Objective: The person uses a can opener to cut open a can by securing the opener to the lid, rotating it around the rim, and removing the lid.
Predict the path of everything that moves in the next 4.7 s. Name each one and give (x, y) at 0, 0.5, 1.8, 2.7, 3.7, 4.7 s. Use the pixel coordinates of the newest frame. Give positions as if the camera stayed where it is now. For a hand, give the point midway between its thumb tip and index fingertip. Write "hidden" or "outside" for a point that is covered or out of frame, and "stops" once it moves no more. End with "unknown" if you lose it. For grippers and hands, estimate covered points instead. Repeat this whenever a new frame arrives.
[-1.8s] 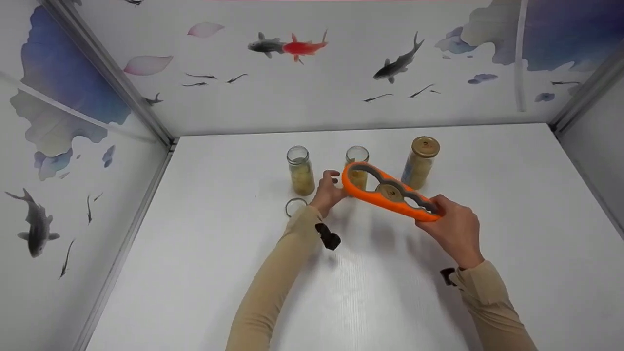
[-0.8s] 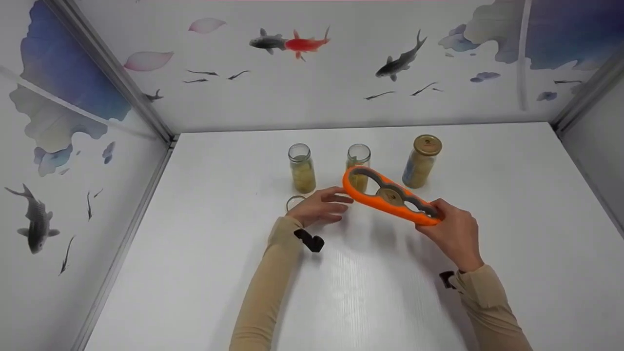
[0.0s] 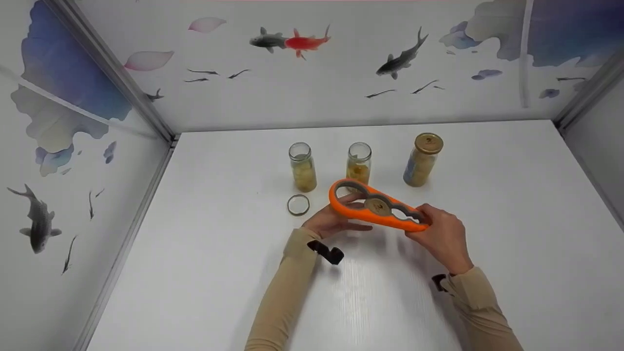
gold metal jar lid: (378, 206) (375, 205) (375, 207) (359, 202) (355, 204) (355, 205)

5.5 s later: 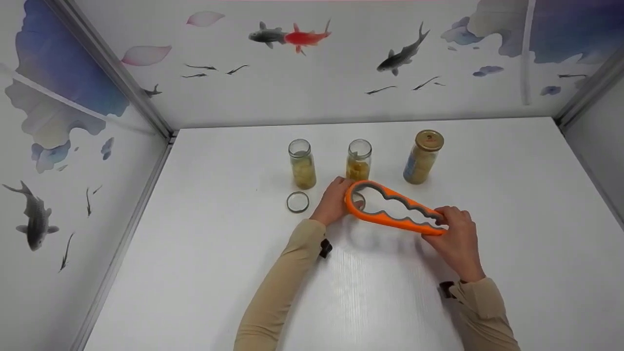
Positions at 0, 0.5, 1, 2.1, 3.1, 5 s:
orange and gray jar opener: (394, 208) (417, 204) (433, 200) (478, 189) (486, 192) (434, 185)
gold metal jar lid: (430, 139) (430, 139) (430, 139) (430, 139) (430, 139) (413, 178)
glass jar with blue label: (422, 161) (422, 161) (422, 161) (422, 161) (422, 161) (407, 191)
left hand: (366, 195) (375, 197) (384, 200) (401, 176) (424, 161) (426, 190)
right hand: (430, 223) (454, 224) (469, 222) (513, 218) (518, 223) (470, 204)

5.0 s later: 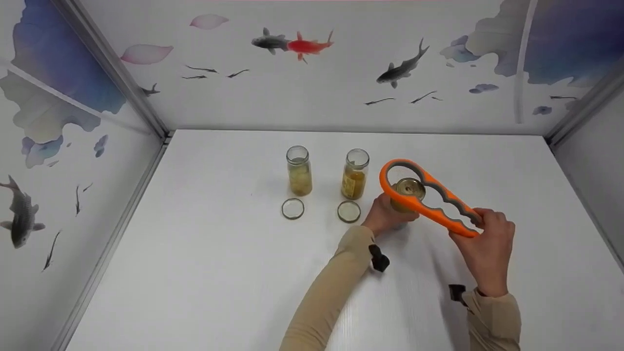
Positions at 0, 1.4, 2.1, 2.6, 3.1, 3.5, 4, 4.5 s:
orange and gray jar opener: (430, 198) (400, 205) (406, 206) (413, 209) (421, 208) (440, 197) (464, 195) (470, 203)
gold metal jar lid: (409, 190) (399, 205) (404, 207) (411, 209) (419, 207) (439, 197) (461, 195) (467, 202)
glass jar with blue label: (403, 203) (394, 221) (397, 227) (404, 231) (410, 228) (412, 223) (418, 218) (412, 205)
left hand: (422, 203) (408, 216) (418, 221) (431, 228) (435, 225) (426, 225) (429, 221) (427, 210)
right hand: (465, 218) (441, 224) (445, 222) (454, 222) (462, 222) (482, 214) (499, 218) (506, 229)

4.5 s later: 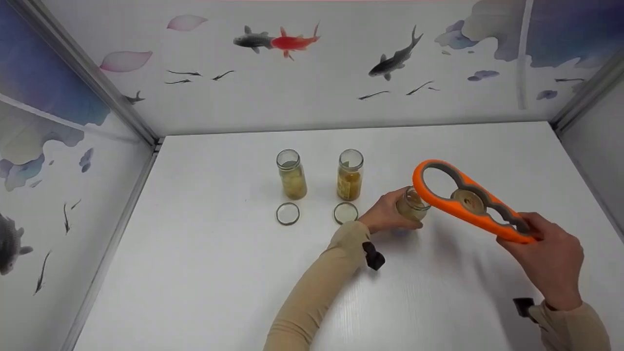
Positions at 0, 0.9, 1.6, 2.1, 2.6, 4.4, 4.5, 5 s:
orange and gray jar opener: (472, 202) (481, 201) (465, 206) (460, 209) (458, 212) (416, 217) (415, 218) (412, 222)
gold metal jar lid: (469, 202) (478, 201) (462, 206) (457, 210) (456, 212) (414, 217) (413, 218) (409, 223)
glass jar with blue label: (411, 206) (408, 190) (410, 173) (412, 168) (410, 172) stops
left hand: (427, 210) (425, 192) (418, 182) (418, 175) (413, 178) unknown
right hand: (511, 228) (518, 230) (499, 233) (492, 236) (491, 238) (448, 237) (448, 237) (444, 240)

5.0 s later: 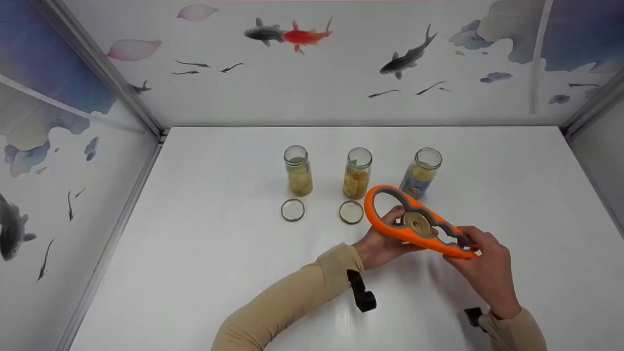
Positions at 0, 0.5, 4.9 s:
orange and gray jar opener: (418, 223) (421, 228) (442, 246)
right hand: (451, 242) (456, 246) (482, 265)

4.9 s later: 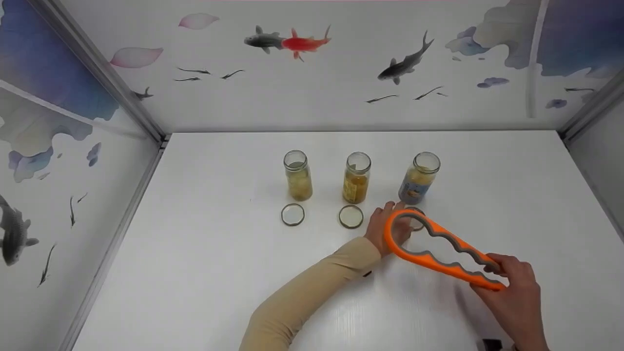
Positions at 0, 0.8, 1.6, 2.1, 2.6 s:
orange and gray jar opener: (442, 250) (437, 255) (398, 270) (368, 260) (347, 257)
left hand: (415, 218) (374, 228) (328, 210) stops
right hand: (481, 269) (474, 273) (435, 278) (401, 267) (384, 259)

